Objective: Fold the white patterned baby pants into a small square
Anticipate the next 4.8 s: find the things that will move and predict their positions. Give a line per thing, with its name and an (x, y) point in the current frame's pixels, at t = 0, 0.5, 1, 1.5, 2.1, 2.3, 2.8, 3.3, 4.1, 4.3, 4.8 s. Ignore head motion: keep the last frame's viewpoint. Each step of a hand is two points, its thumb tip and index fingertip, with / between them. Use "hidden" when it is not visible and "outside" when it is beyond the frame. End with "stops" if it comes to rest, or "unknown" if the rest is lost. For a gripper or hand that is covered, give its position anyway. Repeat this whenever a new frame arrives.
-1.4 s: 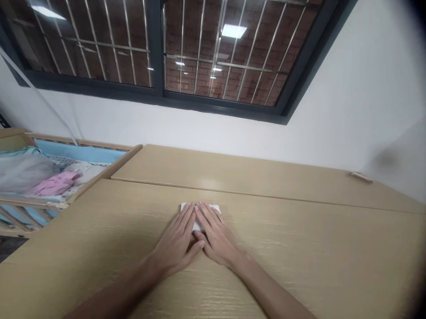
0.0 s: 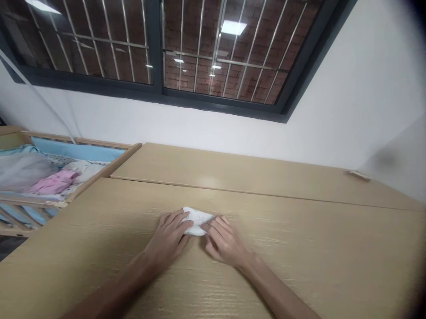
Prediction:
left hand: (187, 231)/(193, 224) (182, 219)/(187, 216) (194, 222)/(195, 221) (194, 233)/(193, 222) (192, 233)/(193, 232) (198, 248)/(205, 233) (203, 265)/(213, 252) (204, 264)/(212, 248) (205, 266)/(211, 241) stops
right hand: (209, 236)/(199, 229) (210, 231)/(221, 203) (212, 219)/(219, 203) (208, 220)/(212, 207) (210, 220)/(211, 204) (205, 229)/(203, 206) (193, 248)/(183, 226) (196, 241)/(187, 223) unknown

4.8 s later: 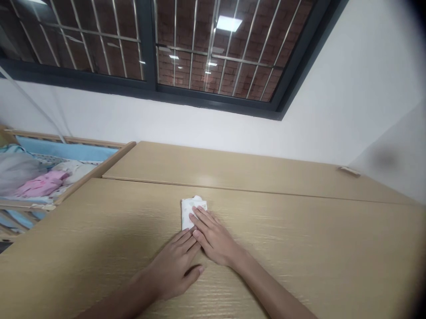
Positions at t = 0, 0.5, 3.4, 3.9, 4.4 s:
white patterned baby pants: (193, 214) (193, 214) hidden outside (180, 299)

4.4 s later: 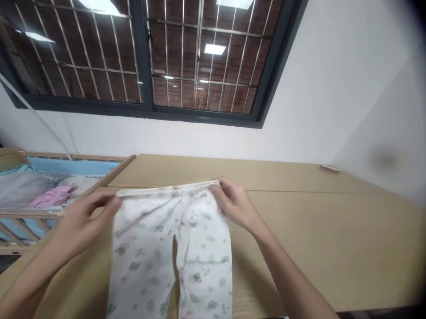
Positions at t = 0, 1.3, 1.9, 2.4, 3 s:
white patterned baby pants: (173, 248) (189, 231) (187, 230) (187, 231) (172, 230)
left hand: (129, 198)/(130, 195) (181, 202)/(174, 191) (255, 303)/(232, 292) (242, 292)/(232, 289) (189, 267)/(183, 288)
right hand: (211, 187)/(210, 194) (206, 197)/(202, 193) (210, 191)/(213, 192) (209, 193)/(212, 191) (191, 178)/(195, 176)

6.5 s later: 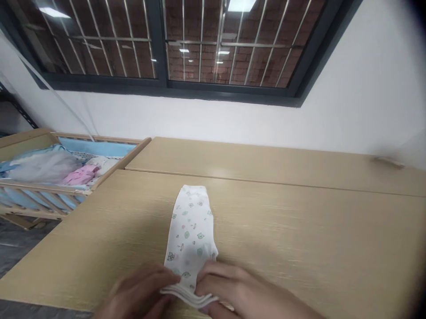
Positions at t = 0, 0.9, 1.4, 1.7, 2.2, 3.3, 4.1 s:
white patterned baby pants: (191, 239) (198, 215) (188, 212) (188, 212) (193, 216) (195, 190) (199, 187)
left hand: (169, 288)/(177, 277) (193, 211)/(194, 198) (196, 260)/(190, 238) (195, 259)/(190, 233) (175, 232)/(184, 229) (189, 180)/(187, 174) (201, 195)/(197, 176)
right hand: (204, 308)/(189, 305) (201, 186)/(198, 177) (175, 229)/(166, 215) (185, 203)/(181, 189) (190, 195)/(187, 182) (205, 189)/(204, 187) (201, 189)/(201, 174)

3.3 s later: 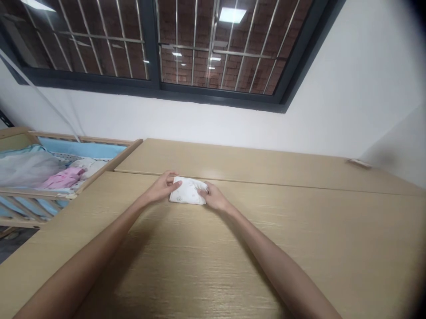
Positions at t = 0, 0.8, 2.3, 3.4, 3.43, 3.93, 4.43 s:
left hand: (182, 181)/(180, 175) (194, 196)/(190, 177) (184, 202)/(187, 190) (197, 216)/(201, 203) (198, 219)/(203, 205) (200, 225)/(204, 213) (193, 207)/(195, 195)
right hand: (198, 190)/(197, 188) (194, 190)/(194, 175) (199, 198)/(196, 186) (195, 188)/(192, 179) (192, 191)/(188, 181) (189, 198)/(182, 193) (201, 184)/(201, 176)

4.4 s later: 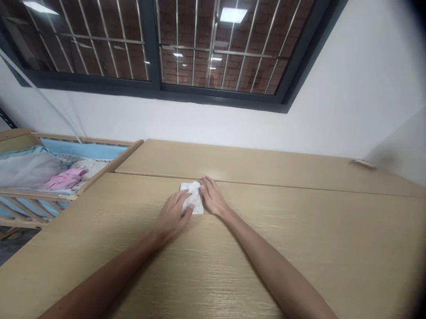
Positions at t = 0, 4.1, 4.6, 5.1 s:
white patterned baby pants: (192, 198) hidden (192, 253) (192, 245)
right hand: (202, 185)/(202, 177) (152, 224)/(160, 198) (221, 187)/(218, 190) (216, 190)/(212, 187)

